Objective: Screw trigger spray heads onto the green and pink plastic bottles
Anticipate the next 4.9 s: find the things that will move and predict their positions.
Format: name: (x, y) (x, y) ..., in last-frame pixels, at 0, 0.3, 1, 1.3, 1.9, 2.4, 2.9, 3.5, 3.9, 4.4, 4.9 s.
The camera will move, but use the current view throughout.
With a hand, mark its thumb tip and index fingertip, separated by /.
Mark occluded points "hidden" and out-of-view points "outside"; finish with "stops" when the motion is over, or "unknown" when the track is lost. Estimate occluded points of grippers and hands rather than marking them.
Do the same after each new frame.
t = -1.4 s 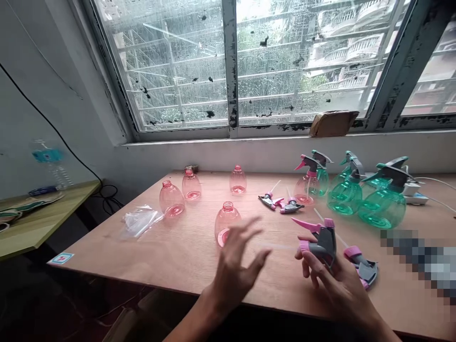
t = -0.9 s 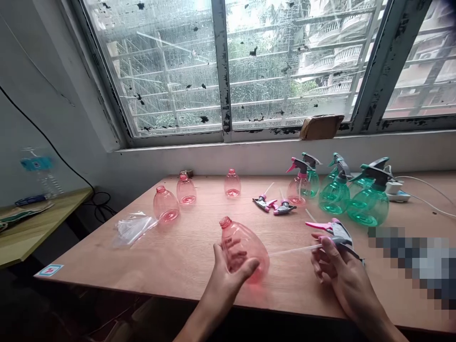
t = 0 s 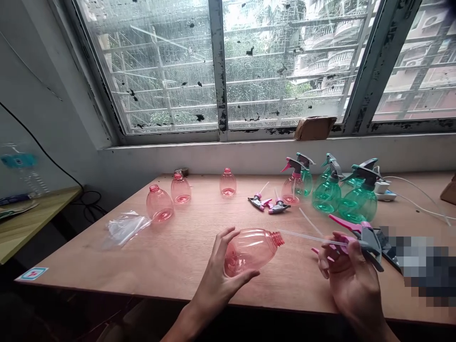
pink translucent plastic bottle: (252, 252) (255, 252) (255, 252) (256, 253) (261, 258) (264, 257) (264, 257) (266, 259) stops
gray and pink trigger spray head: (366, 242) (361, 243) (372, 244) (367, 243) (314, 246) (312, 245) (316, 249) (320, 248) stops
left hand: (257, 270)/(242, 233) (257, 271)/(245, 232) (255, 270)/(243, 232) (255, 271)/(242, 232) (262, 286)/(247, 235) (252, 276)/(247, 235) (256, 279)/(248, 236) (259, 288)/(241, 232) (248, 260)/(242, 233) (248, 265)/(247, 237) (259, 293)/(245, 234)
right hand: (353, 240)/(335, 236) (340, 244)/(327, 243) (353, 241)/(335, 249) (350, 238)/(334, 245) (298, 255)/(305, 267) (297, 249)/(298, 262) (294, 254)/(299, 257) (296, 252)/(296, 259) (296, 252)/(303, 272) stops

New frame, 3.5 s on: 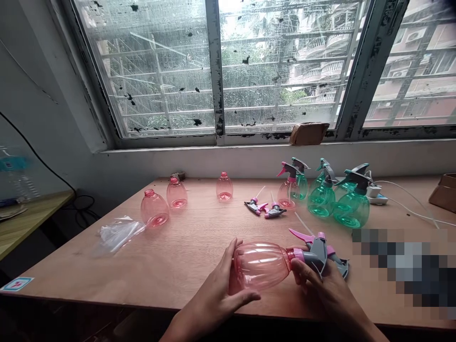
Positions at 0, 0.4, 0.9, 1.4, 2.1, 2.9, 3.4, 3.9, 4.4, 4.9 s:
left hand: (256, 296)/(237, 237) (244, 267)/(238, 239) (244, 272)/(243, 243) (255, 301)/(241, 240) (253, 291)/(240, 240) (251, 284)/(240, 241) (240, 267)/(236, 238) (254, 292)/(240, 240) (259, 320)/(241, 241) (255, 304)/(240, 240)
right hand: (291, 258)/(293, 265) (292, 258)/(300, 278) (295, 258)/(303, 281) (292, 257)/(302, 280) (293, 257)/(302, 281) (290, 260)/(302, 285) (290, 259)/(302, 285) stops

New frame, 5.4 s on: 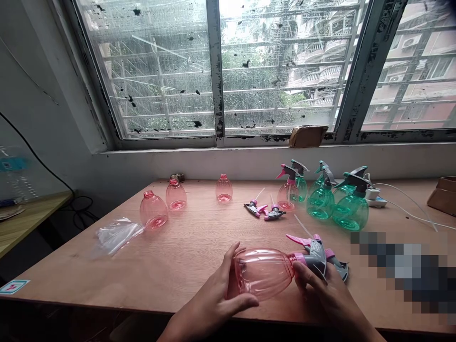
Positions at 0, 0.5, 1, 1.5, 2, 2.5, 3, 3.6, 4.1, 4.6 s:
left hand: (256, 301)/(239, 242) (253, 294)/(239, 242) (252, 290)/(239, 242) (255, 306)/(240, 243) (255, 307)/(241, 245) (254, 298)/(243, 247) (250, 290)/(243, 247) (255, 307)/(243, 247) (246, 278)/(243, 246) (245, 282)/(243, 247)

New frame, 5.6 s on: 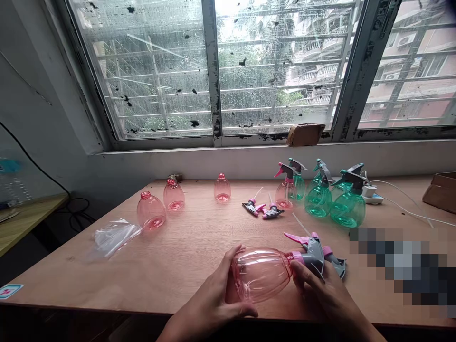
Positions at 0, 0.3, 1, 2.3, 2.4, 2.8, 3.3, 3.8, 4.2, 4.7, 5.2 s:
pink translucent plastic bottle: (261, 273) (261, 274) (256, 270) (255, 267) (254, 267) (256, 268) (262, 269) stops
gray and pink trigger spray head: (313, 256) (313, 257) (312, 266) (312, 268) (311, 268) (314, 267) (317, 258) stops
left hand: (254, 318)/(241, 245) (250, 294)/(242, 246) (257, 276)/(240, 244) (250, 287)/(237, 238) (252, 292)/(236, 240) (252, 296)/(238, 238) (240, 267)/(239, 240) (260, 301)/(240, 243) (262, 303)/(241, 245) (255, 302)/(240, 244) (258, 300)/(239, 243)
right hand: (291, 260)/(301, 282) (291, 260)/(300, 281) (285, 272)/(287, 267) (284, 275)/(285, 264) (284, 275)/(285, 263) (286, 273)/(287, 262) (292, 263)/(299, 286) (290, 268)/(293, 273) (291, 268)/(295, 274) (291, 265)/(301, 288) (292, 268)/(297, 279)

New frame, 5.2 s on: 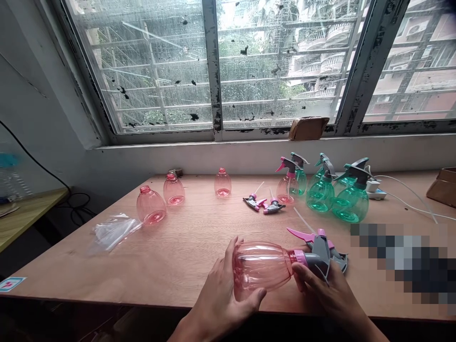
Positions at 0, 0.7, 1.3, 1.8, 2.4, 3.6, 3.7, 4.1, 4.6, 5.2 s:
left hand: (258, 293)/(240, 237) (250, 292)/(243, 242) (250, 291)/(244, 243) (262, 309)/(242, 240) (249, 270)/(244, 241) (255, 289)/(237, 234) (246, 270)/(240, 238) (254, 289)/(243, 240) (252, 280)/(246, 241) (254, 292)/(245, 243)
right hand: (293, 262)/(298, 272) (292, 260)/(297, 271) (292, 261)/(294, 261) (293, 259)/(296, 264) (293, 259)/(300, 279) (294, 257)/(297, 270) (294, 256)/(298, 270) (295, 254)/(300, 269) (297, 253)/(303, 274) (299, 253)/(303, 272)

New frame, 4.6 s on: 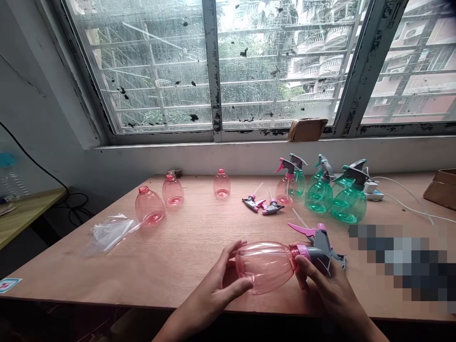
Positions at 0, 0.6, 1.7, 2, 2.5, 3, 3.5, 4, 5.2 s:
left hand: (251, 281)/(245, 242) (252, 293)/(243, 243) (237, 255)/(249, 248) (233, 251)/(249, 260) (234, 251)/(249, 268) (238, 256)/(251, 254) (250, 277)/(253, 253) (250, 275)/(253, 253) (254, 297)/(241, 241)
right hand: (296, 254)/(302, 275) (297, 254)/(302, 273) (299, 256)/(304, 278) (299, 258)/(296, 257) (298, 260)/(294, 255) (301, 258)/(300, 271) (301, 257)/(291, 243) (300, 256)/(291, 238) (297, 253)/(303, 273)

